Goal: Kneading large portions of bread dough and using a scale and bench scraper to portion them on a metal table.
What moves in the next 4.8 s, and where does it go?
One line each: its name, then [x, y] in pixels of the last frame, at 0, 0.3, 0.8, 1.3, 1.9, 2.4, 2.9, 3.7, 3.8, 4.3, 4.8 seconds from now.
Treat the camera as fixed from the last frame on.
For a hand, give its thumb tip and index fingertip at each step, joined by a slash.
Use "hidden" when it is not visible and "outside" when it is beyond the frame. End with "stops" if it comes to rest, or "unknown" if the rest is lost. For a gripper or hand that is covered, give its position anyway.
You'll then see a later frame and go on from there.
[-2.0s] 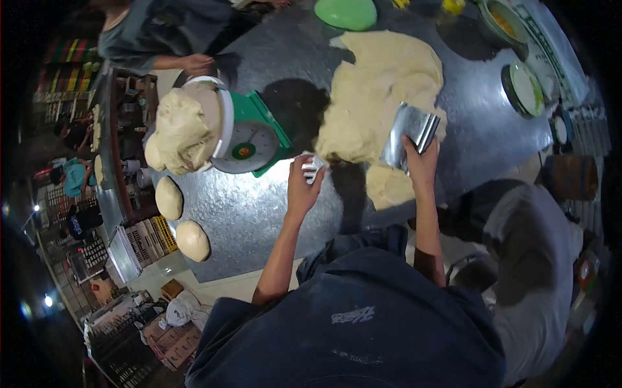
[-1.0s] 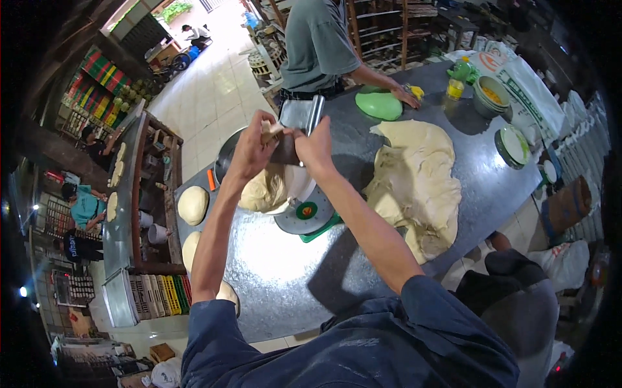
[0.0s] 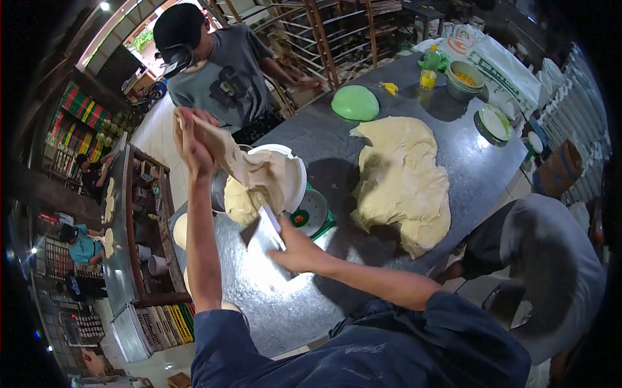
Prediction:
metal bench scraper: [267, 238] [246, 189] [405, 212] [470, 196] [287, 214] [232, 248] [399, 228] [406, 178] stops
portion of bread dough: [255, 186] [252, 188] [256, 199] [256, 199] [256, 199] [256, 199] [256, 199] [245, 223] [243, 224] [210, 258] [270, 298]
small piece of dough: [214, 141] [216, 163] [303, 137] hidden hidden hidden hidden hidden hidden hidden hidden
small lump of dough: hidden hidden hidden hidden hidden [233, 258] [323, 215] [376, 192] [376, 192] hidden hidden
left hand: [187, 113]/[196, 119] [190, 133]/[197, 144] [312, 100]/[303, 96] [380, 245]/[373, 233] [257, 238]/[233, 232] [238, 260]/[233, 258] [330, 221]/[308, 217] [340, 291]/[337, 284] [330, 299]/[327, 292] [252, 305]/[247, 293] [248, 294]/[230, 289]
right hand: [269, 244]/[278, 207] [260, 184]/[259, 175] [402, 213]/[414, 202] [465, 196]/[473, 193] [300, 222]/[306, 201] [255, 253]/[246, 244] [393, 239]/[400, 218] [230, 223]/[260, 182] [227, 220]/[253, 183] [186, 263]/[192, 244] [311, 315]/[306, 290]

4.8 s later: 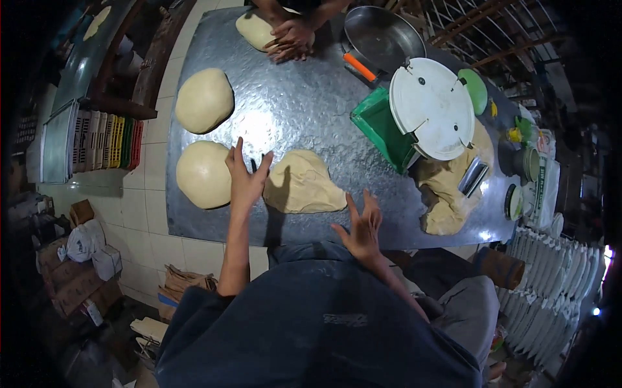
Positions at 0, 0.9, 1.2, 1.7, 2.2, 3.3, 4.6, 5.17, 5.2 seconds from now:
portion of bread dough: [302, 183] [328, 184] [333, 221] [306, 182] [314, 224] [317, 194] [268, 118] [292, 122] [292, 122]
left hand: [278, 164]/[248, 141] [310, 170]/[308, 168] [328, 237]/[317, 233] [299, 146]/[293, 136] [298, 201]/[296, 198] [309, 160]/[302, 163] [264, 146]/[272, 142] [293, 174]/[285, 170] [310, 175]/[301, 170]
right hand: [333, 227]/[346, 198] [321, 195]/[332, 169] [337, 252]/[343, 231] [344, 187]/[355, 177] [298, 221]/[313, 204] [318, 161]/[322, 164] [346, 193]/[347, 194] [471, 176]/[477, 184] [465, 171]/[474, 179]

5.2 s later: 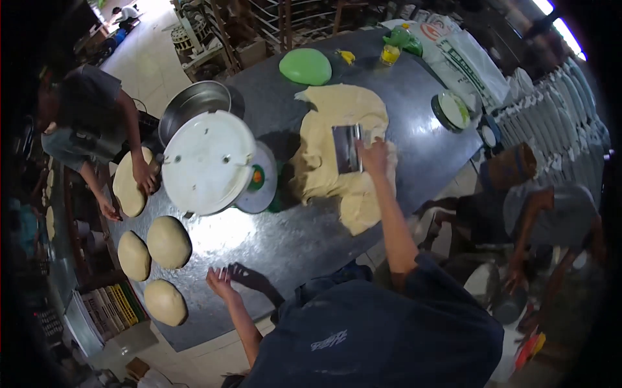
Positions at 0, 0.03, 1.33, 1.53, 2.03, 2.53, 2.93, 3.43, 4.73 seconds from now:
metal bench scraper: [348, 148] [348, 149] [321, 138] [356, 168] [338, 171] [330, 197] [252, 134] [401, 206] [362, 216]
portion of bread dough: hidden hidden [320, 207] [324, 186] [307, 235] [298, 222] [199, 167] [203, 154] [203, 154]
left hand: [209, 270]/[208, 268] [216, 265]/[214, 262] [310, 237]/[294, 235] [327, 202]/[303, 180] [292, 249]/[282, 257] [257, 209]/[265, 215] [160, 144]/[159, 148] [206, 211]/[185, 217] [290, 183]/[282, 171]
right hand: [357, 141]/[374, 139] [347, 142]/[366, 138] [318, 146]/[325, 134] [357, 172]/[363, 159] [334, 178]/[338, 165] [325, 208]/[321, 194] [253, 140]/[255, 126] [396, 203]/[403, 193] [365, 223]/[367, 202]

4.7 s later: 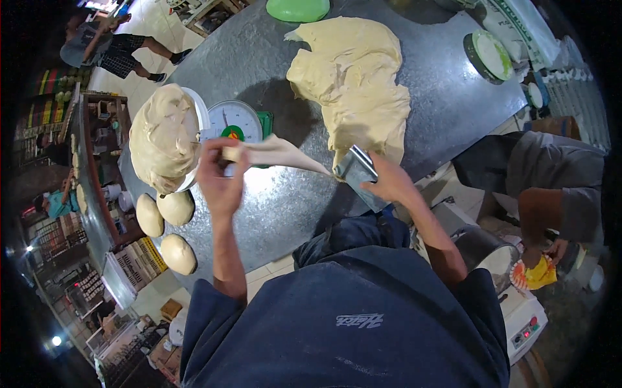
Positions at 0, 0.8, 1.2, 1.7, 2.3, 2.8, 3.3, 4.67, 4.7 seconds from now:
metal bench scraper: [360, 177] [353, 113] [344, 120] stops
portion of bread dough: [165, 138] [165, 138] [165, 138] [159, 149] [157, 142] [149, 141] [148, 153] [237, 232] [236, 235]
small lump of dough: hidden hidden hidden [169, 109] [339, 128] [330, 52] hidden hidden hidden
small piece of dough: hidden hidden hidden hidden [180, 143] [108, 267] [187, 287] hidden hidden
left hand: [248, 153]/[236, 143] [213, 229]/[212, 229] [182, 166]/[156, 167] [175, 146]/[172, 122] [166, 153]/[169, 130] [100, 295]/[94, 281] [170, 292]/[171, 280] [230, 221]/[240, 216] [229, 223]/[240, 217]
right hand: [362, 185]/[370, 159] [361, 108]/[365, 93] [324, 103]/[332, 82] [192, 137]/[187, 116] [371, 98]/[336, 116] [312, 62]/[322, 51] [140, 115]/[160, 97] [232, 225]/[242, 211] [232, 226]/[241, 213]

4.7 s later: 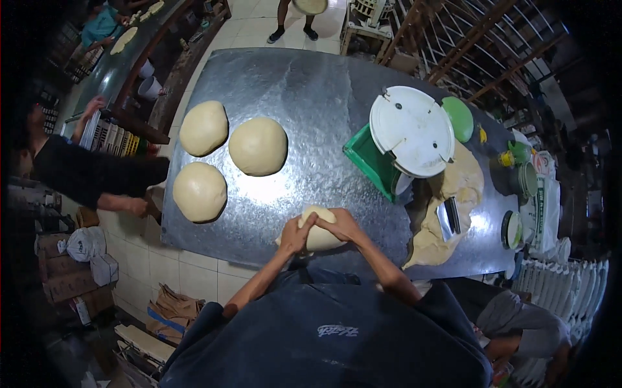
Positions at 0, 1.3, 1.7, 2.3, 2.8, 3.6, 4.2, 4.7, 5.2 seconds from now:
metal bench scraper: [448, 218] [448, 218] [448, 218] [448, 218] [448, 218] [448, 218] [448, 218] [437, 216] [464, 162]
portion of bread dough: [316, 229] [319, 208] [315, 225] [316, 214] [312, 215] [249, 76] [228, 70] stops
left hand: [313, 213]/[310, 214] [332, 193]/[326, 196] [308, 225]/[304, 221] [281, 188]/[272, 178] [294, 191]/[288, 194] [155, 136]/[169, 115] [290, 202]/[292, 192] [400, 195]/[386, 183] [441, 158]/[428, 142]
right hand: [315, 219]/[321, 213] [323, 207]/[348, 201] [310, 246]/[328, 223] [357, 196]/[360, 189] [323, 187]/[329, 190] [297, 57]/[269, 55] [337, 178]/[340, 184] [426, 214]/[449, 208] [467, 179]/[471, 176]

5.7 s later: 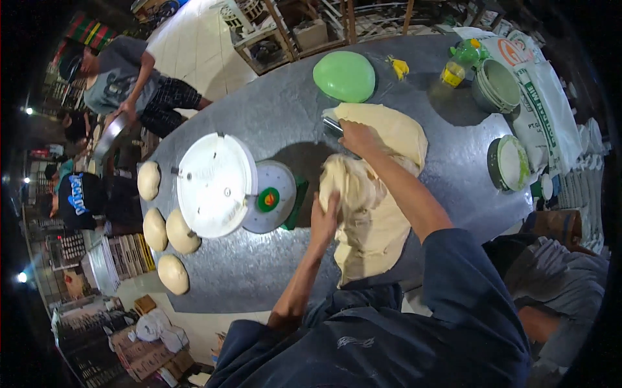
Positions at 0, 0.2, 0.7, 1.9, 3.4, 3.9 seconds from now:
metal bench scraper: [333, 124] [362, 142] [348, 164] [322, 231] [388, 217] [224, 192]
portion of bread dough: [342, 186] [329, 248] [336, 224] [297, 254] [204, 191] [192, 201]
left hand: [332, 197]/[321, 194] [300, 275]/[300, 272] [334, 202]/[320, 196] [277, 251]/[283, 250] [188, 218]/[164, 199] [185, 213]/[187, 198]
right hand: [340, 137]/[341, 128] [355, 153]/[367, 139] [350, 178]/[359, 165] [323, 240]/[328, 228] [385, 218]/[394, 204] [226, 197]/[240, 167]

